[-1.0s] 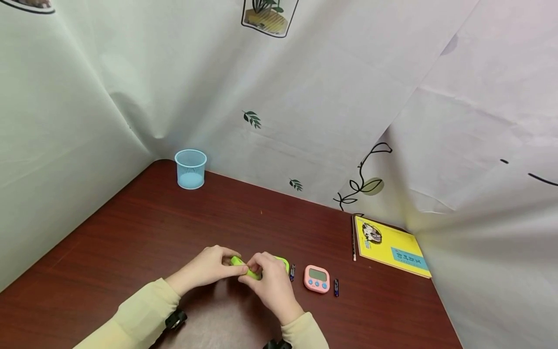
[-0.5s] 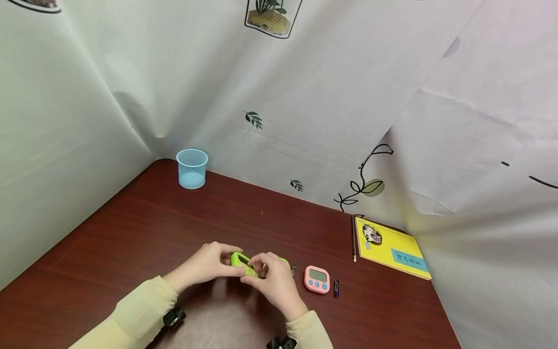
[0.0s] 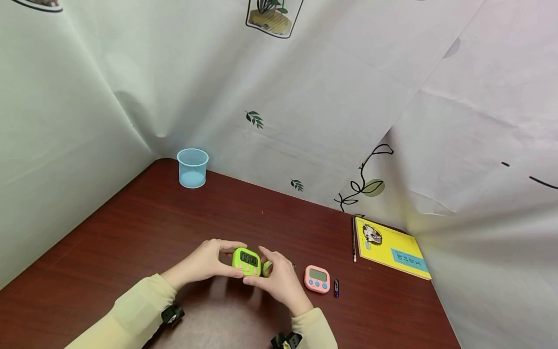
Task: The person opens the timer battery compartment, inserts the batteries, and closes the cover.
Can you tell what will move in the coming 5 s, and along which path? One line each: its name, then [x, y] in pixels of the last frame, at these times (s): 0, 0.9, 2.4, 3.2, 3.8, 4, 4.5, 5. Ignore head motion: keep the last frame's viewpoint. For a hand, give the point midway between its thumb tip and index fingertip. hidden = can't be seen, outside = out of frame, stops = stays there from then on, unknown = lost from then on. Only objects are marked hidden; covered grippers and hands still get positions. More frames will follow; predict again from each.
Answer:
green digital timer: [247, 262] [246, 259] [229, 249] stops
left hand: [239, 263] [234, 260] [216, 262] [214, 257] [230, 251] [240, 253] [267, 263] [267, 270]
right hand: [246, 266] [244, 267] [231, 261] [230, 256] [249, 255] [255, 259] [271, 264] [274, 270]

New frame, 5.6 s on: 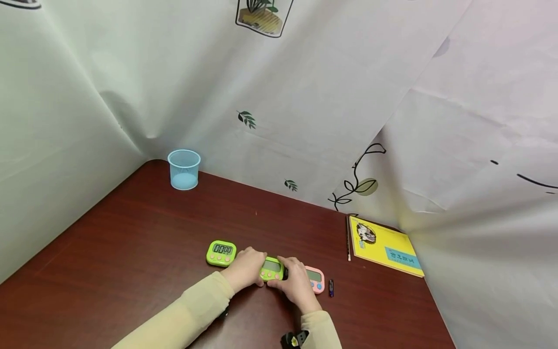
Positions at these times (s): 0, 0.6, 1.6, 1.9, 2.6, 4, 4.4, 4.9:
green digital timer: [271, 269] [270, 262] [280, 258] [280, 256] [280, 253] [276, 251] stops
left hand: [260, 274] [261, 266] [271, 260] [270, 259] [267, 256] [265, 251] [261, 258] [264, 253]
right hand: [267, 273] [268, 266] [284, 257] [284, 256] [288, 253] [275, 260] [268, 264] [262, 267]

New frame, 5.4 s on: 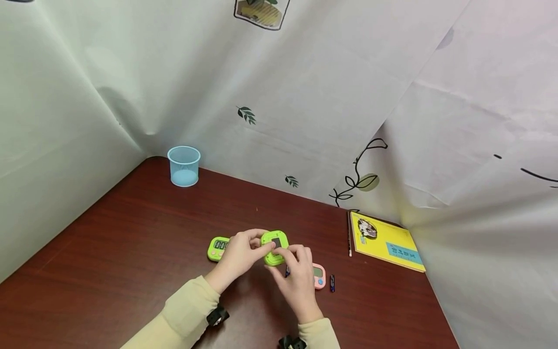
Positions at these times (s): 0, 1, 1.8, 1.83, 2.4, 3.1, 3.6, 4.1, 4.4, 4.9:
green digital timer: [274, 247] [273, 251] [270, 258] [270, 258] [268, 255] [268, 252] [268, 254] stops
green battery cover: hidden [282, 253] [283, 262] [283, 262] [282, 258] [281, 272] [279, 286] stops
right hand: [265, 262] [277, 250] [275, 260] [275, 260] [277, 255] [278, 271] [275, 287] [276, 291] [281, 280] [283, 273]

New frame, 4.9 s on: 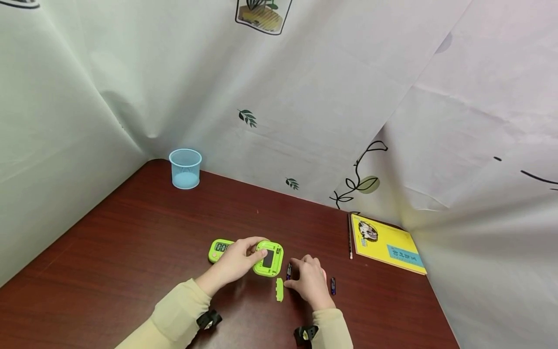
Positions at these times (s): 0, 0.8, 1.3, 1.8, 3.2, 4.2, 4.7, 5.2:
green digital timer: [268, 259] [268, 260] [268, 262] [266, 262] [268, 264] [270, 271] [269, 269] [268, 267]
black and blue battery: [289, 271] [285, 267] [284, 266] [280, 266] [277, 266] stops
left hand: [263, 250] [263, 250] [263, 252] [261, 252] [264, 254] [267, 261] [266, 259] [264, 257]
right hand: [284, 275] [278, 273] [278, 270] [274, 271] [272, 263] [271, 272] [271, 269] [273, 277]

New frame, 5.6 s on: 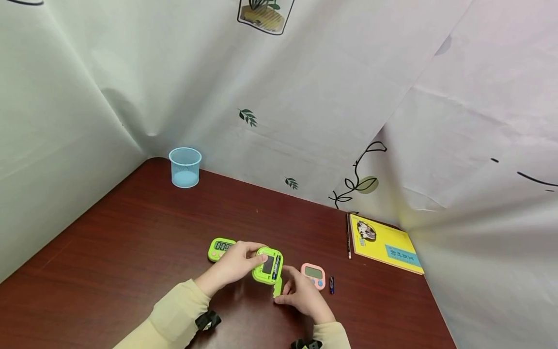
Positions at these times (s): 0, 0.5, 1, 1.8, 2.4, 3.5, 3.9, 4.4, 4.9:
green battery cover: [277, 289] [278, 287] [279, 285] [286, 273] stops
left hand: [263, 255] [263, 255] [263, 256] [264, 257] [267, 260] [269, 262] [270, 263] stops
right hand: [272, 289] [270, 294] [272, 293] [282, 269] [280, 266] [278, 275] [277, 278] [278, 280] [280, 275]

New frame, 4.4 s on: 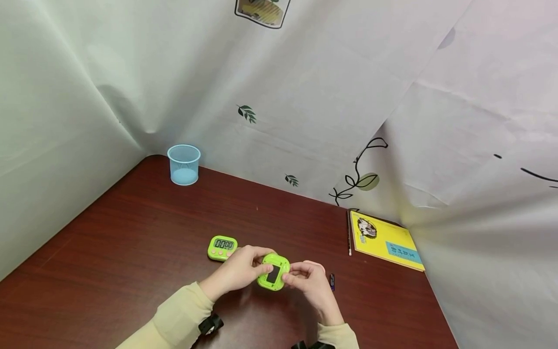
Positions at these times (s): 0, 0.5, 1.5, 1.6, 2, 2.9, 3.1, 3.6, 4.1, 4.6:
green digital timer: [274, 272] [275, 269] [278, 265] [278, 266] [276, 270] [276, 266] [276, 265] [278, 265] [276, 266] [270, 262]
left hand: [272, 265] [272, 263] [271, 265] [272, 266] [271, 270] [271, 266] [271, 266] [272, 266] [265, 268] [257, 267]
right hand: [278, 277] [279, 273] [278, 271] [276, 273] [270, 280] [275, 269] [278, 268] [278, 271] [277, 271] [270, 270]

